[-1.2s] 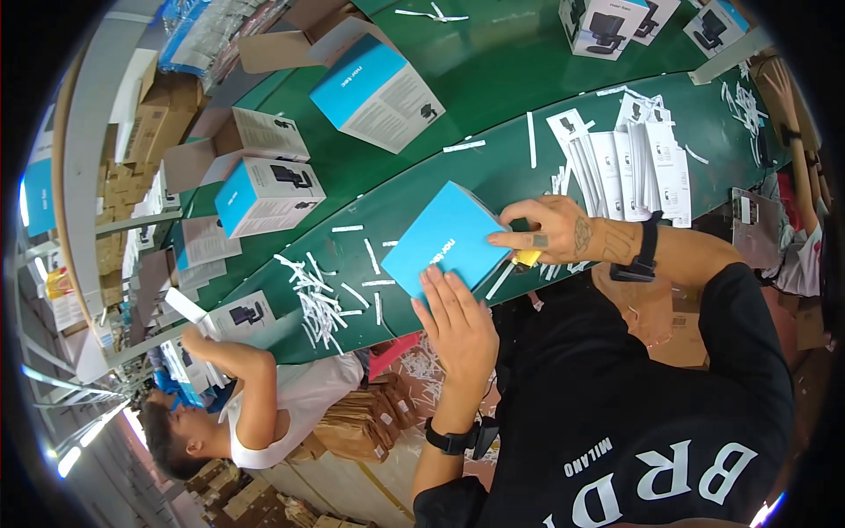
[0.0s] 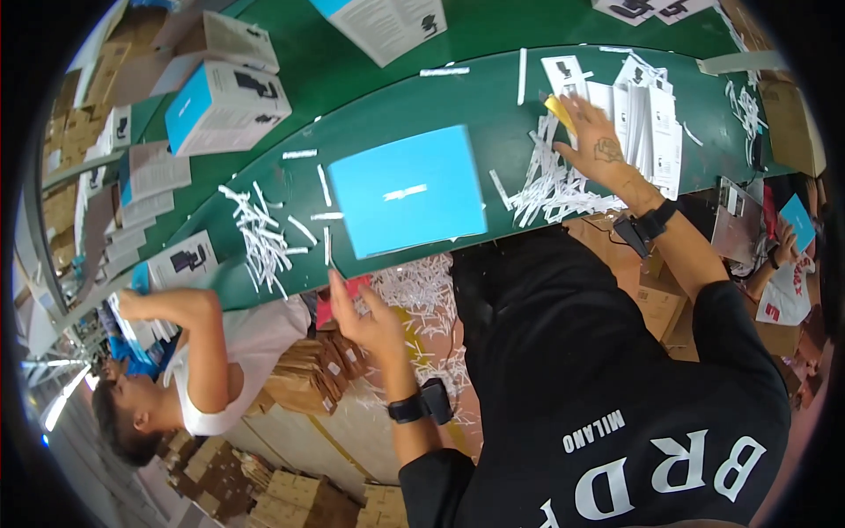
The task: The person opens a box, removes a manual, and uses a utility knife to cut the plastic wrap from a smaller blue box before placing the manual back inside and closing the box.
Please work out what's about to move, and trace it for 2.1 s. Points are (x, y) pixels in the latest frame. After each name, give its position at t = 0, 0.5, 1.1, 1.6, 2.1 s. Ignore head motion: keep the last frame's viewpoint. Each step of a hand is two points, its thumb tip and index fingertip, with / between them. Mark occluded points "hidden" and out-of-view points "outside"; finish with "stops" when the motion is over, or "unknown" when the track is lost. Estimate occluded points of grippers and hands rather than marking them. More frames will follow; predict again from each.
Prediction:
left hand: (376, 277)/(359, 262) (335, 319)/(330, 310) (362, 233)/(360, 228) (307, 218)/(312, 210) (318, 185)/(337, 131)
right hand: (556, 134)/(557, 114) (502, 294)/(501, 290) unknown

